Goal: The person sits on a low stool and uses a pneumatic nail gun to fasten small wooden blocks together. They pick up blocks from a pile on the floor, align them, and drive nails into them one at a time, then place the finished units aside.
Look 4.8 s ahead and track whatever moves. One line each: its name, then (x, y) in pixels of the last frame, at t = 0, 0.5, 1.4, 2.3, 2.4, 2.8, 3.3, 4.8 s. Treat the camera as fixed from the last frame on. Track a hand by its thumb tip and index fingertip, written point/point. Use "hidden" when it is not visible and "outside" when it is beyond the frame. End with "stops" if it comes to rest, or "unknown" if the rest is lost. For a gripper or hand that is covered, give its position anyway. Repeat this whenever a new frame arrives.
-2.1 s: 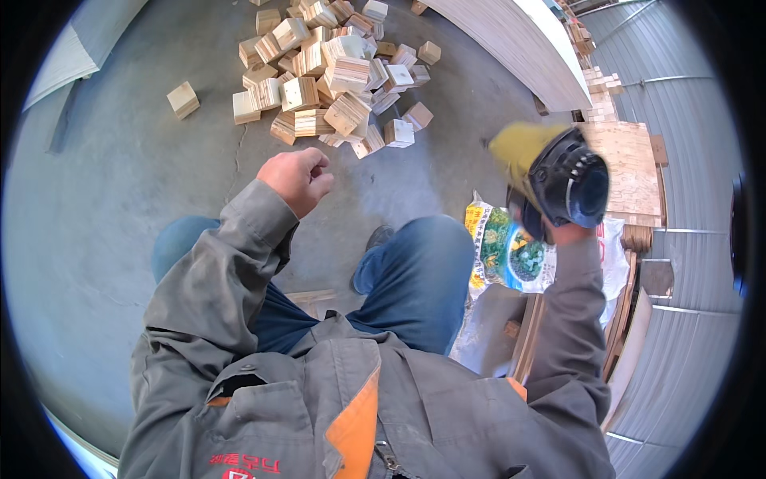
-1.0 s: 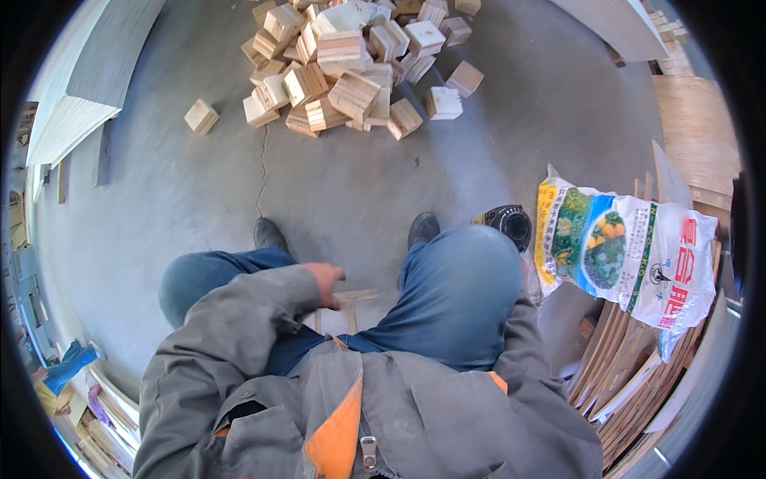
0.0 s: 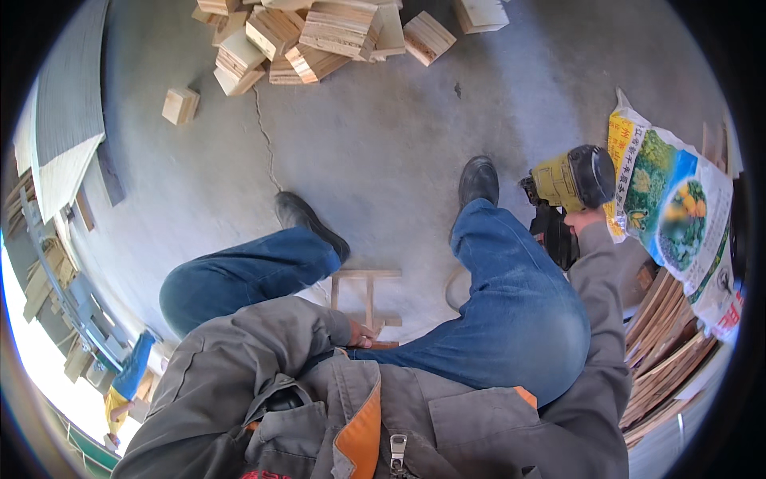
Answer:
yellow and black nail gun: (570, 189) (536, 167) (540, 203) (529, 185) (530, 185) (520, 189) (520, 181) (553, 187)
low wooden stool: (364, 304) (379, 281) (355, 312) (348, 307) stops
plywood block with a pale face: (339, 28) (339, 28) (339, 28) (339, 28) (339, 28) (335, 28) (301, 97) (358, 160)
left hand: (370, 347)/(375, 339) (379, 321)/(390, 308) (355, 358)/(370, 355) (374, 208)/(357, 169) (353, 131)/(304, 86) (352, 50)/(295, 23) (252, 118)/(289, 80) (251, 120)/(266, 111)
right hand: (560, 214)/(563, 213) (532, 204)/(538, 196) (531, 229)/(534, 218) (535, 219)/(535, 213) (534, 221)/(534, 215) (531, 222)/(530, 216) (530, 217)/(529, 206) (546, 225)/(551, 214)

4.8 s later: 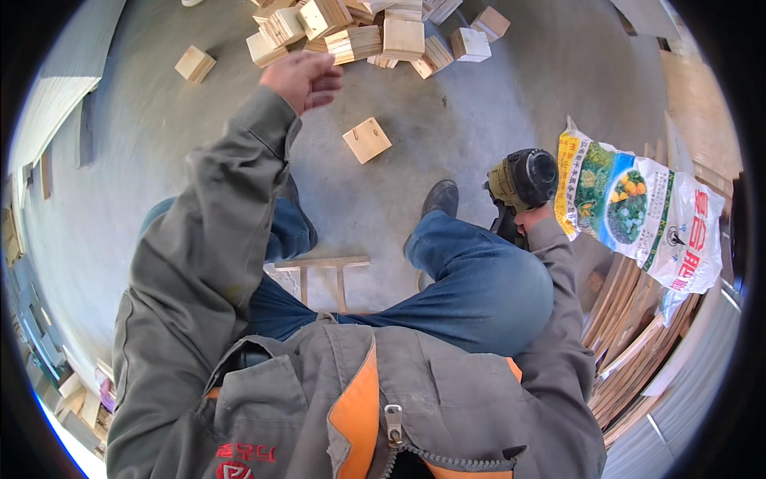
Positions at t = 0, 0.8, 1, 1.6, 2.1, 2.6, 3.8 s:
yellow and black nail gun: (522, 186) (433, 134) (422, 140) (411, 161) (410, 156) (423, 149) (472, 153)
left hand: (325, 57)/(331, 60) (133, 6)/outside (123, 12)/(147, 3) outside (163, 15)/(179, 20) (150, 20)/(171, 29) (286, 70)/(278, 54)
right hand: (517, 216)/(520, 209) (437, 177)/(435, 162) (424, 179)/(425, 164) (406, 182)/(409, 156) (413, 190)/(410, 149) (425, 196)/(418, 148) (475, 185)/(472, 178)

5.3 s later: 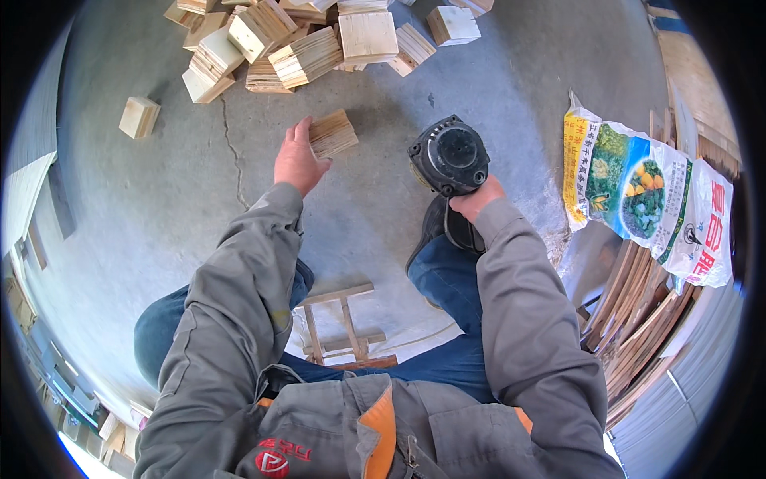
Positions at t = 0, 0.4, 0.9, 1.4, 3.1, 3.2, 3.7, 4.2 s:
yellow and black nail gun: (450, 159) (450, 157) (450, 159) (457, 160) (464, 151) (467, 153) (462, 156) (454, 155)
plywood block with a pale face: (332, 133) (347, 142) (343, 152) (343, 152) (343, 152) (343, 152) (359, 152) (297, 146)
left hand: (330, 160)/(306, 117) (331, 149)/(329, 159) (301, 134)/(302, 141) (102, 203)/(109, 147) (232, 186)/(216, 152) (249, 186)/(234, 152) (336, 188)/(345, 137) (288, 168)/(288, 123)

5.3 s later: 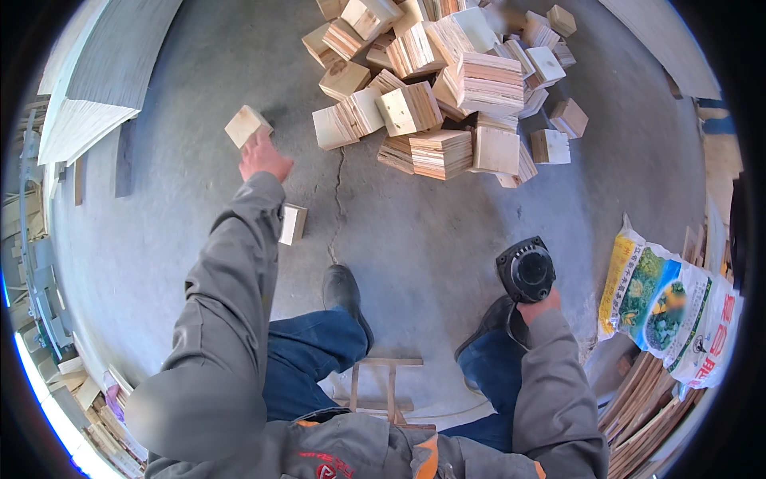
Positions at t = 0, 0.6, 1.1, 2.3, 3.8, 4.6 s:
yellow and black nail gun: (527, 272) (532, 281) (526, 275) (526, 259) (515, 274) (543, 269)
tan plywood block: (247, 126) (252, 128) (296, 158) (449, 247) stops
left hand: (285, 161)/(260, 130) (254, 148)/(232, 117) (295, 180)/(281, 149) (385, 226)/(371, 198) (357, 269)/(321, 221) (358, 252)/(334, 194)
right hand: (517, 295)/(522, 280) (524, 290)/(528, 271) (517, 293)/(524, 277) (522, 292)/(524, 282) (499, 316)/(505, 279) (527, 311)/(535, 276)

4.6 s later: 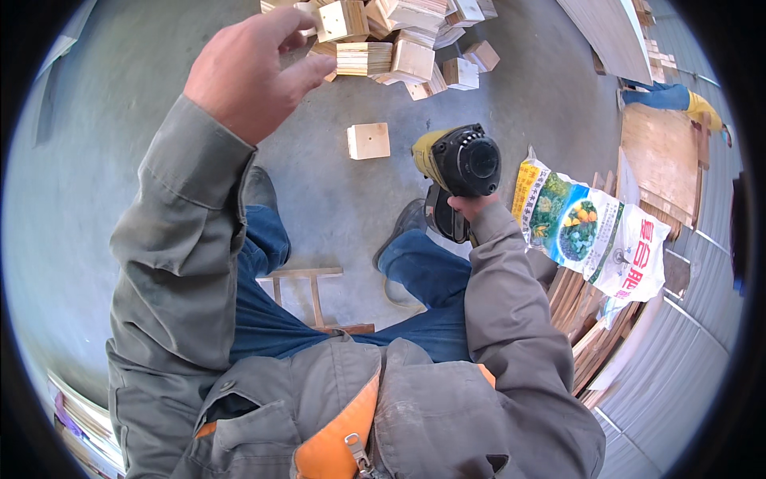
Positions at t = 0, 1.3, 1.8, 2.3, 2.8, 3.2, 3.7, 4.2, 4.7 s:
yellow and black nail gun: (457, 165) (425, 181) (424, 184) (425, 183) (427, 182) (425, 177) (419, 172) (432, 184) (428, 185)
tan plywood block: (369, 140) (376, 143) (370, 115) (364, 127) (351, 156) (357, 148) stops
left hand: (322, 61)/(308, 23) (351, 167)/(364, 132) (351, 136)/(352, 98) (348, 135)/(336, 115) (330, 143)/(325, 145) (323, 115)/(316, 120) (318, 20)/(323, 8) (331, 18)/outside (328, 0)/outside
right hand: (445, 204)/(449, 173) (427, 197)/(428, 194) (425, 200)/(427, 195) (427, 196)/(428, 191) (427, 198)/(430, 194) (431, 200)/(430, 194) (422, 202)/(424, 191) (428, 215)/(429, 196) (419, 207)/(414, 185)

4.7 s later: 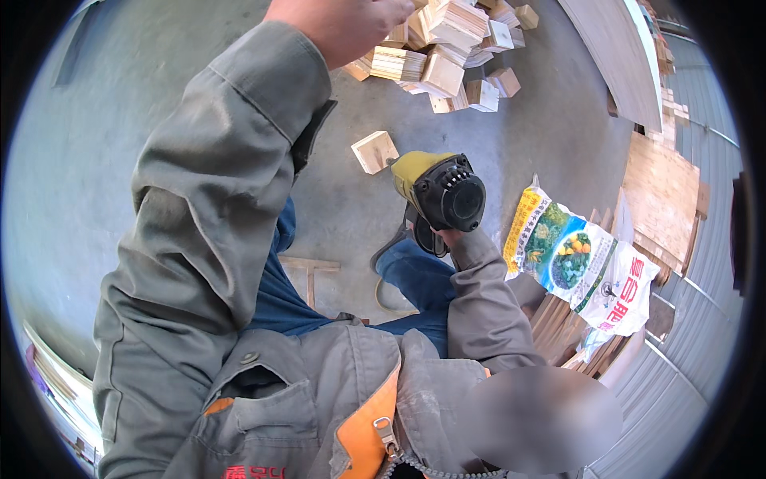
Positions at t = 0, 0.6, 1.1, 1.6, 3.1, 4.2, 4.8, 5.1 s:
tan plywood block: (375, 152) (375, 152) (375, 152) (375, 152) (281, 106) (279, 96) stops
striped plywood block: (397, 63) (397, 63) (397, 63) (397, 63) (397, 63) (397, 63) (397, 72) (371, 114)
left hand: (403, 4)/outside (397, 9)/outside (393, 26)/(372, 2) (345, 95)/(332, 74) (298, 118)/(286, 75) (371, 97)/(380, 48) (382, 91)/(386, 53) (374, 121)/(355, 102)
right hand: (427, 213)/(425, 192) (418, 213)/(427, 182) (442, 215)/(448, 201) (437, 210)/(440, 205) stops

